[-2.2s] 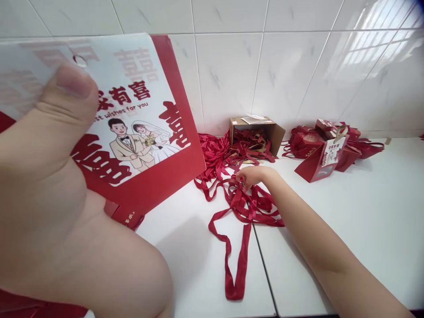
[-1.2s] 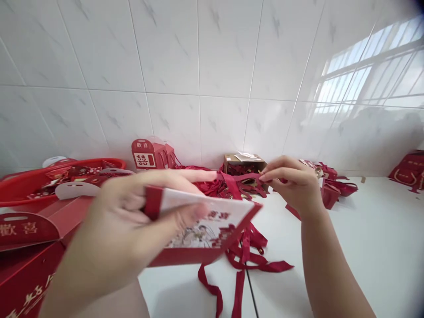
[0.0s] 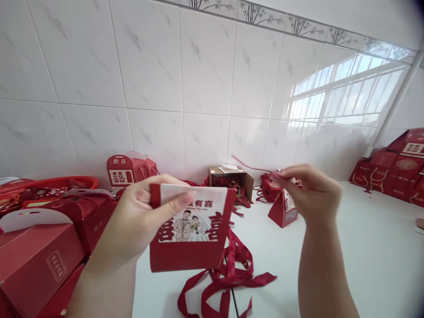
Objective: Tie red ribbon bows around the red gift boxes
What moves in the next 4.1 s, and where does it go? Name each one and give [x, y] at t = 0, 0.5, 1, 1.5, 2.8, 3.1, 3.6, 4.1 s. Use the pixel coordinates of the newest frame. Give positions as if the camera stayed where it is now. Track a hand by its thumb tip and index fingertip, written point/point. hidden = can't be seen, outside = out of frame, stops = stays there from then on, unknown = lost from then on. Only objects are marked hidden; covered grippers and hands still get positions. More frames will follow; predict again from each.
red gift pouch with wedding couple picture: [191, 228] [217, 225] [221, 226] [224, 217] [228, 208] [231, 205] [228, 209] [229, 213]
thin red handle strap: [262, 170] [198, 240] [199, 239] [203, 187] hidden hidden hidden hidden
left hand: [197, 195]/[190, 195] [222, 199]/[218, 199] [228, 202]/[228, 203] [199, 188]/[203, 180] [218, 215]/[220, 224] [221, 230]/[226, 227] [224, 241]/[232, 216] [218, 237]/[243, 231]
right hand: [276, 179]/[278, 179] [231, 212]/[239, 215] [228, 206]/[238, 203] [232, 192]/[246, 200] [227, 220]/[232, 236] [234, 217]/[237, 232] [231, 224]/[227, 228] [226, 222]/[230, 224]

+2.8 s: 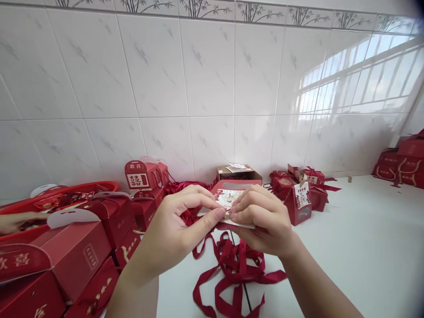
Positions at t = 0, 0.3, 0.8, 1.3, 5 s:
left hand: [224, 210]/[227, 218] [227, 223]/[231, 220] [230, 233]/[237, 210] [225, 230]/[247, 223] [141, 248]/[109, 230]
right hand: [233, 215]/[238, 229] [240, 212]/[243, 225] [236, 218]/[232, 221] [232, 216]/[235, 217] [255, 270]/[251, 280]

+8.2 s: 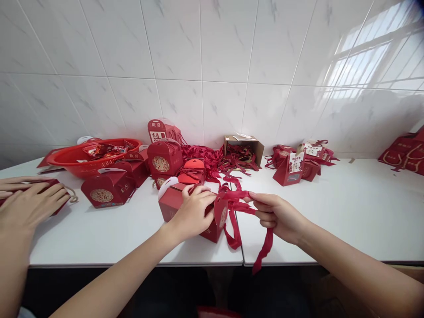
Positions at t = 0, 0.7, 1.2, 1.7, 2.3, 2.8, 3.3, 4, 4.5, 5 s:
red gift box with round gold emblem: [212, 216] [213, 217] [210, 216] [210, 216] [229, 232] [226, 227] [228, 228] [229, 225] [230, 227] [226, 230]
red satin ribbon: [255, 210] [244, 207] [234, 221] [259, 195] [248, 245] [239, 215] [230, 209] [224, 206] stops
left hand: [210, 209]/[222, 205] [212, 204]/[220, 198] [213, 182]/[217, 185] [196, 200]/[195, 208] [213, 221]/[211, 206] [167, 236]/[166, 245] [202, 248]/[209, 237] [192, 207]/[189, 192] [176, 183]/[178, 179] [199, 141]/[202, 140]
right hand: [248, 194]/[252, 202] [240, 201]/[238, 210] [230, 188]/[227, 180] [353, 124]/[338, 145] [214, 207]/[215, 219] [251, 205]/[251, 211] [256, 233]/[261, 238] [254, 187]/[251, 192] [272, 174]/[272, 178] [265, 149]/[263, 152]

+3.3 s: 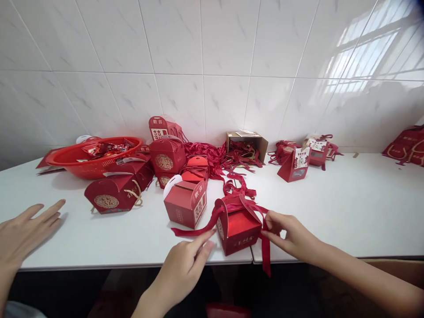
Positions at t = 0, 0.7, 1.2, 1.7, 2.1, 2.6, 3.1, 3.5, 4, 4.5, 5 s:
red gift box with round gold emblem: [238, 226] [241, 223] [244, 226] [245, 232] [246, 236] [254, 242] [252, 241] [256, 241] [239, 229] stops
red satin ribbon: [238, 207] [238, 202] [246, 201] [253, 204] [255, 207] [261, 213] [261, 203] [252, 167] [239, 216] stops
left hand: [212, 247]/[217, 235] [201, 206]/[197, 191] [184, 181]/[185, 176] [209, 136]/[212, 134] [214, 116]/[220, 118] [226, 118]/[232, 118] [254, 165]/[242, 132] [240, 155]/[243, 150] [171, 219]/[182, 216] [222, 211]/[218, 214] [227, 229]/[222, 238]
right hand: [266, 231]/[272, 235] [263, 183]/[260, 189] [283, 170]/[283, 174] [279, 143]/[276, 147] [281, 140]/[278, 144] [282, 124]/[279, 133] [257, 150]/[244, 159] [258, 176]/[240, 171] [311, 217]/[310, 223] [254, 212]/[249, 199] [262, 205]/[270, 220]

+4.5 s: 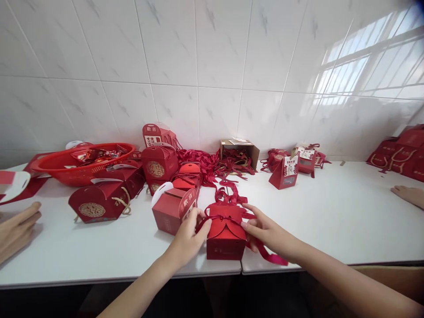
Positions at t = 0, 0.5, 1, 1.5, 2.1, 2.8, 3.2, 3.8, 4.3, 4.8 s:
red gift box with round gold emblem: [226, 233] [225, 235] [224, 248] [218, 249] [220, 249] [256, 229] [323, 183] stops
pale red gift box with square label: [174, 209] [174, 209] [174, 209] [174, 209] [174, 209] [174, 209] [173, 210] [177, 221] [176, 221] [178, 226]
red satin ribbon: [226, 219] [224, 221] [222, 221] [219, 223] [220, 233] [258, 206] [329, 174] stops
red satin ribbon: [252, 244] [252, 244] [252, 244] [252, 244] [252, 244] [252, 244] [232, 226] [237, 229] [244, 240] [264, 228]
left hand: [210, 219]/[207, 223] [213, 238]/[208, 247] [216, 228]/[228, 222] [216, 227]/[221, 232] [205, 229]/[193, 241] [164, 201]/[151, 190] [171, 198]/[160, 189] [176, 210]/[166, 199] [176, 210]/[166, 200] [176, 213]/[162, 194]
right hand: [241, 220]/[239, 207] [250, 213]/[257, 228] [222, 225]/[224, 231] [233, 234]/[237, 234] [248, 238]/[254, 236] [262, 223]/[253, 187] [232, 229]/[237, 231] [228, 220]/[226, 223] [251, 241]/[251, 244] [215, 240]/[216, 242]

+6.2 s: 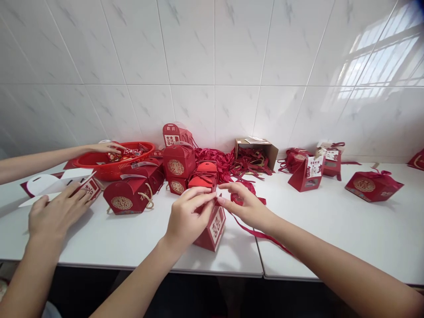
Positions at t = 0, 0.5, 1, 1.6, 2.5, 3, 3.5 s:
pale red gift box with square label: [211, 228] [210, 228] [218, 234] [225, 239] [227, 237] stops
red satin ribbon: [255, 233] [237, 198] [243, 240] [250, 236] [219, 212] [225, 211] [227, 210]
left hand: [211, 199]/[218, 195] [204, 202]/[193, 187] [205, 207]/[201, 199] [196, 208]/[204, 212] [185, 219]/[184, 229] [201, 226]/[200, 245] [207, 210]/[212, 197]
right hand: [217, 200]/[217, 194] [251, 159]/[252, 169] [203, 206]/[210, 215] [197, 218]/[208, 223] [218, 198]/[221, 203] [251, 244]/[245, 230] [246, 227]/[244, 213]

